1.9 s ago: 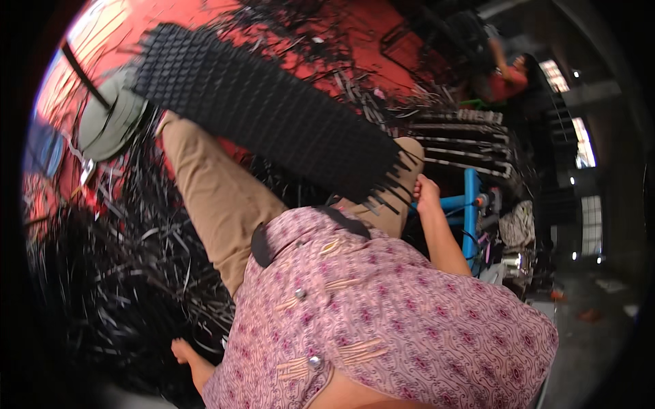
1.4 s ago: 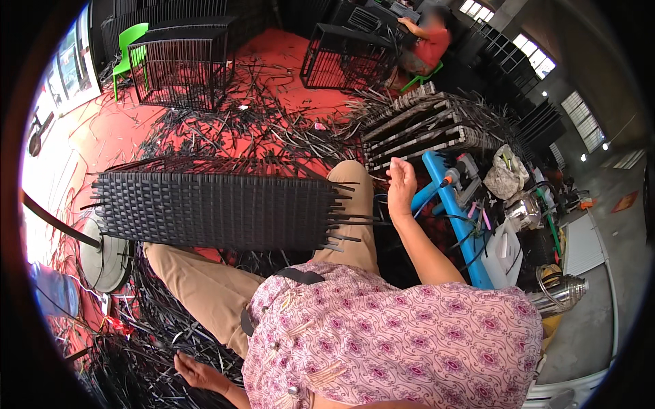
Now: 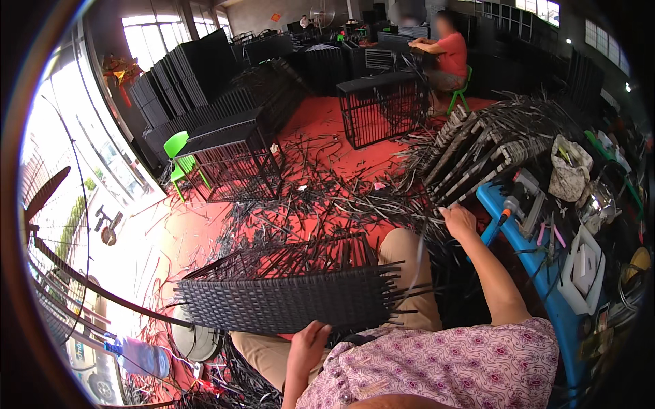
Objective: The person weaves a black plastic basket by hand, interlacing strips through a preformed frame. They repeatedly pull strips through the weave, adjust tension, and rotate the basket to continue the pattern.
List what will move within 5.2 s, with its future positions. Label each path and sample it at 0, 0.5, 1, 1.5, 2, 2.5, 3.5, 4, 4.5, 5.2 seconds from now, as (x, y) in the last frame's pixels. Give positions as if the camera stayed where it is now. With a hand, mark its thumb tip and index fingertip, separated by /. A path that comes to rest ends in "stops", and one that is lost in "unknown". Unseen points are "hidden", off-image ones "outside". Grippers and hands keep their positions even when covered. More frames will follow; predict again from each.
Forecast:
black woven basket: (289, 286) (289, 286) (289, 286) (289, 286) (289, 286) (289, 286) (300, 298) (298, 298) (300, 298) (301, 307)
long black plastic strip: (414, 278) (370, 299) (363, 311) (379, 311) (363, 308) (393, 295) (422, 255) (395, 262) (373, 266) (367, 276)
left hand: (325, 332)/(325, 336) (329, 319)/(329, 321) (266, 353)/(265, 356) (270, 349)/(262, 348) (359, 319)/(354, 313) (322, 308)/(322, 307) (347, 274)/(341, 270) (352, 265)/(357, 256) (356, 264)/(360, 255) (347, 270)/(352, 267)
right hand: (441, 212)/(451, 215) (395, 283)/(395, 284) (441, 260)/(442, 263) (449, 258)/(449, 252) (367, 314)/(361, 307) (415, 286)/(416, 285) (432, 258)/(429, 258) (464, 148)/(467, 142) (380, 262)/(381, 264) (379, 272)/(386, 272)

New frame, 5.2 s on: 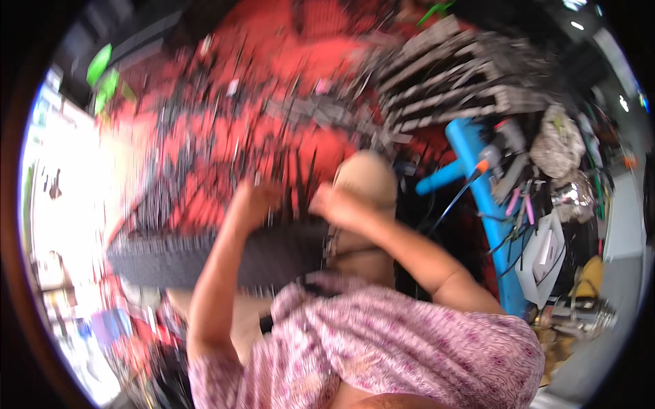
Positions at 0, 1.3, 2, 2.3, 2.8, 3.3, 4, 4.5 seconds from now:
long black plastic strip: (297, 210) (284, 209) (280, 209) (273, 210) (265, 214) (241, 212) (233, 216) (227, 219)
left hand: (272, 200)/(278, 194) (249, 211)/(253, 206) (232, 210)/(242, 203) (229, 214)/(234, 208) (224, 210)/(229, 206) (212, 210)/(219, 203) (201, 215)/(208, 207) (195, 222)/(196, 222)
right hand: (312, 207)/(321, 204) (337, 202)/(340, 198) (326, 203)/(329, 203) (341, 195)/(344, 198) (334, 200)/(336, 199) (337, 199)/(340, 197) (326, 202)/(331, 203) (333, 197)/(336, 201)

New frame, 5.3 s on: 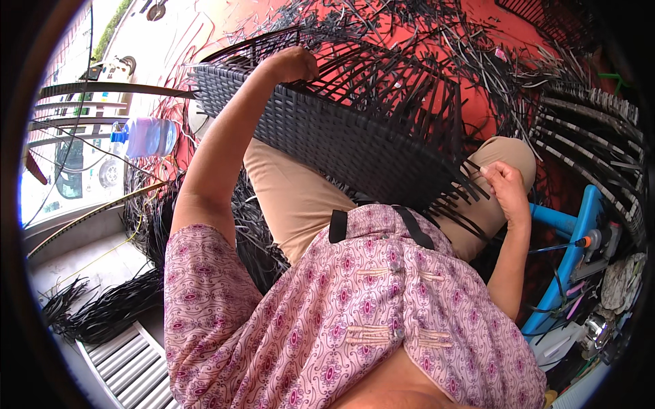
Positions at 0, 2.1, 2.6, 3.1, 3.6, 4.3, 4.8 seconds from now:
long black plastic strip: (358, 99) (354, 100) (348, 101) (346, 96) (340, 96) (335, 96) (335, 93)
left hand: (312, 78)/(317, 77) (287, 69)/(273, 70) (262, 65)/(253, 68) (273, 70)/(263, 69) (266, 64)/(256, 59) (246, 69)/(240, 63) (244, 54)/(240, 56)
right hand: (484, 166)/(483, 176) (474, 175)/(471, 179) (493, 186)/(490, 191) (486, 192)/(486, 198) (486, 183)/(484, 189) (480, 177)/(478, 181) (479, 174)/(477, 179)

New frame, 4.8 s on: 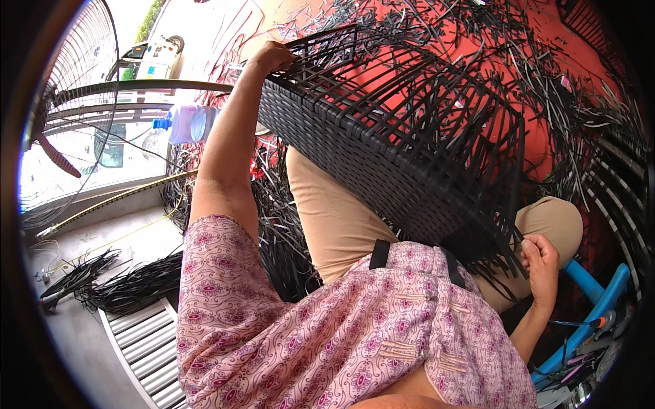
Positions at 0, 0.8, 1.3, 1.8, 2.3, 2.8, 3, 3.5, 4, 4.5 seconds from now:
black woven basket: (394, 141) (392, 138) (388, 138) (386, 137) (373, 132) (373, 132) (373, 132) (373, 132) (373, 132) (393, 151)
long black plastic strip: (394, 125) (391, 122) (385, 122) (382, 119) (371, 119) (345, 100) (329, 96) (341, 95) (341, 101) (399, 138)
left hand: (293, 58)/(288, 61) (289, 53)/(289, 55) (272, 61)/(265, 62) (277, 50)/(273, 52) (175, 38)/(176, 41) (227, 45)/(224, 47) (159, 63)/(160, 64) (241, 50)/(245, 47) (197, 62)/(199, 64) (192, 63)/(191, 62)
right hand: (526, 241)/(523, 244) (525, 238)/(521, 241) (523, 234)/(520, 237) (524, 231)/(520, 236) (521, 230)/(520, 238) (520, 228)/(520, 237) (522, 227)/(523, 237) (518, 225)/(519, 235) (524, 230)/(523, 243) (537, 271)/(535, 269)

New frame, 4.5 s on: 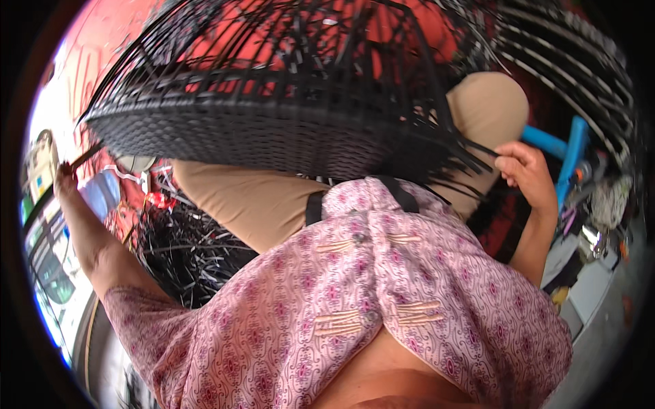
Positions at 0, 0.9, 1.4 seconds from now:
black woven basket: (281, 102) (278, 89) (226, 39)
long black plastic strip: (281, 87) (531, 137) outside
left hand: (57, 147)/(56, 146) (449, 129)/(449, 101) unknown
right hand: (500, 161)/(495, 158) (560, 162)/(563, 148) (544, 24)/(544, 13)

